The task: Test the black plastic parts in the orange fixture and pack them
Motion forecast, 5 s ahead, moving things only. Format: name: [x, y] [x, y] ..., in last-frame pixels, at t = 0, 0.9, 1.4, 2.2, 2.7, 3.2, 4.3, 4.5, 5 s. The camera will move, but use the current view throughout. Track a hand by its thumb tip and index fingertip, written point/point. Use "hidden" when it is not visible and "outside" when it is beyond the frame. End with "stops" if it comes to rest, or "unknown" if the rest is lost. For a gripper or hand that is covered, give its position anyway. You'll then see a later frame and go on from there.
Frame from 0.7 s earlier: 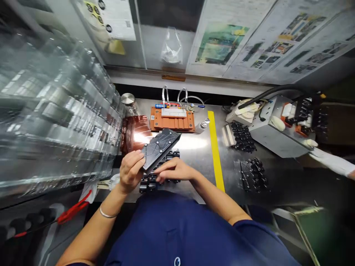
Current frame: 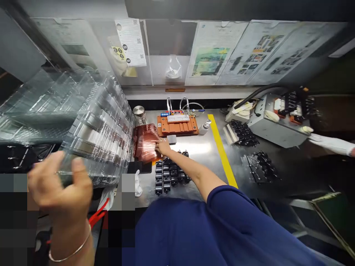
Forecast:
amber film sheet: [146, 143] [146, 143] [146, 143] [146, 143] [146, 143] [147, 141] [148, 141] [148, 142] [159, 148]
green-topped stool: [333, 223] outside outside [331, 213] stops
right hand: [154, 150]/[154, 149] [302, 224]/[297, 224] unknown

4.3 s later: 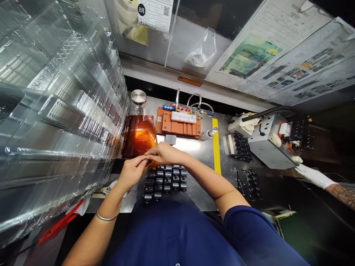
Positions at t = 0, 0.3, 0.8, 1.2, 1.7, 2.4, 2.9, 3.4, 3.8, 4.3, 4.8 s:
amber film strip: hidden hidden hidden hidden hidden [178, 152] [215, 152] [211, 143] [192, 124] [187, 117] [187, 117]
amber film sheet: [144, 144] [144, 145] [160, 160] [156, 157] [155, 170] [142, 160] [140, 137] stops
left hand: [147, 160]/[151, 159] [146, 160]/[150, 159] [133, 162]/[138, 150] [143, 160]/[140, 152] [152, 176]/[157, 173] [128, 146]/[129, 146] [196, 125]/[196, 125] [211, 119]/[212, 120] [184, 118]/[182, 125] [175, 118]/[173, 119] [176, 117]/[174, 118]
right hand: [147, 158]/[144, 160] [148, 159]/[144, 160] [156, 143]/[159, 147] [169, 134]/[170, 134] [154, 174]/[151, 176] [216, 148]/[214, 149] [218, 156]/[215, 158] [213, 146]/[212, 149] [204, 125]/[202, 127] [198, 124]/[197, 125] [196, 124]/[196, 124]

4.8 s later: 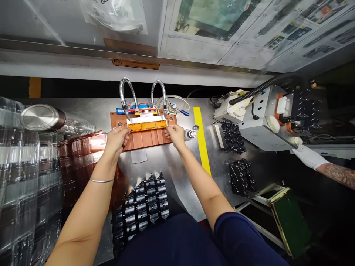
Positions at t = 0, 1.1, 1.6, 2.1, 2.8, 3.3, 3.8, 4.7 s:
black plastic part: [162, 196] [162, 196] [162, 196] [167, 164] [148, 127] [147, 128] [148, 198] [108, 238]
left hand: [130, 129]/[127, 132] [131, 129]/[126, 133] [129, 133]/[128, 134] [126, 155]/[127, 150] [143, 137]/[144, 130] [138, 138]/[126, 131] [126, 232]/[128, 235] outside/[90, 265]
right hand: [167, 128]/[167, 129] [167, 128]/[167, 130] [168, 151]/[170, 151] [172, 176]/[170, 165] [184, 115]/[182, 112] unknown

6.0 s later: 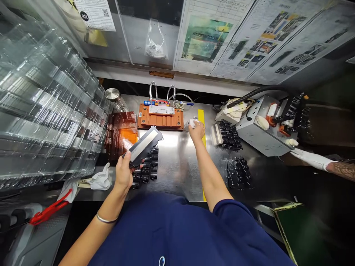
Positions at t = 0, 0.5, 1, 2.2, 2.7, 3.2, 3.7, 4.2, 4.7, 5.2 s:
black plastic part: [143, 146] [139, 146] [133, 153] [119, 162] outside hidden hidden hidden hidden hidden
amber film strip: hidden hidden hidden hidden hidden hidden hidden hidden [150, 133] [179, 138]
amber film sheet: [123, 134] [123, 134] [123, 134] [123, 134] [123, 134] [123, 135] [115, 134] [117, 139] [122, 137] [124, 125]
small white wipe: [193, 123] [161, 136] [163, 136] hidden [160, 134] stops
left hand: [131, 151]/[133, 152] [131, 152]/[130, 154] [114, 161]/[120, 162] [77, 180]/[75, 170] outside [110, 157]/[109, 155] [110, 150]/[114, 149] [110, 148]/[115, 147] [108, 143]/[110, 144] [171, 116]/[173, 116]
right hand: [189, 126]/[192, 122] [151, 150]/[152, 142] [161, 136]/[163, 131] [161, 143]/[155, 145] [119, 149]/[120, 141] [118, 163]/[119, 143] [105, 150]/[108, 149] [112, 145]/[112, 147] [169, 130]/[170, 132] [185, 138]/[182, 139]

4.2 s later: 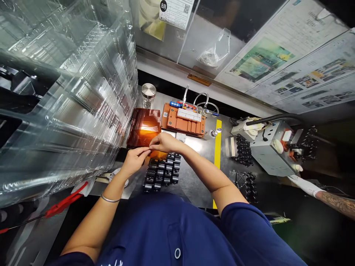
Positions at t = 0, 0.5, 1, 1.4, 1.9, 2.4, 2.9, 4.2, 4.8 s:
amber film strip: hidden [184, 139] [214, 150] [216, 140] [192, 120] [191, 116] stops
amber film sheet: [149, 139] [146, 135] [146, 126] stops
left hand: [150, 151]/[151, 149] [136, 141]/[136, 142] [203, 124]/[202, 124] [217, 123]/[218, 121] [184, 118]/[181, 119] [181, 113]/[178, 114] stops
right hand: [150, 147]/[150, 150] [207, 141]/[205, 142] [220, 151]/[215, 151] [222, 145]/[217, 145] [203, 123]/[202, 124] [202, 121]/[203, 123] stops

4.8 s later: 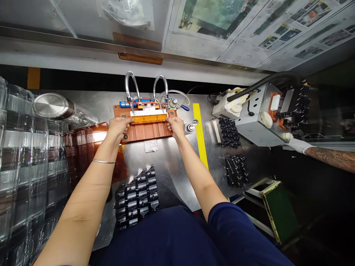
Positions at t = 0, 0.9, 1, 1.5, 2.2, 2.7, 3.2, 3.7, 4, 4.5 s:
black plastic part: [153, 188] [153, 188] [153, 188] [153, 188] [150, 130] [150, 119] [152, 143] [121, 248] hidden hidden
blue-handled valve lever: [185, 108] [185, 108] [185, 108] [185, 108] [185, 108] [190, 101] [185, 102] stops
left hand: [134, 121]/[128, 122] [134, 120]/[129, 122] [134, 121]/[130, 122] [128, 131]/[127, 135] [145, 137]/[147, 132] [145, 129]/[146, 123] [140, 151]/[130, 142] outside unknown
right hand: [166, 117]/[170, 121] [166, 118]/[170, 121] [165, 119]/[169, 120] [153, 178]/[159, 163] [156, 138]/[152, 131] [189, 104]/[186, 103] [170, 145]/[169, 132] outside/[118, 246] [125, 203]/[119, 194] [99, 195]/[89, 182]

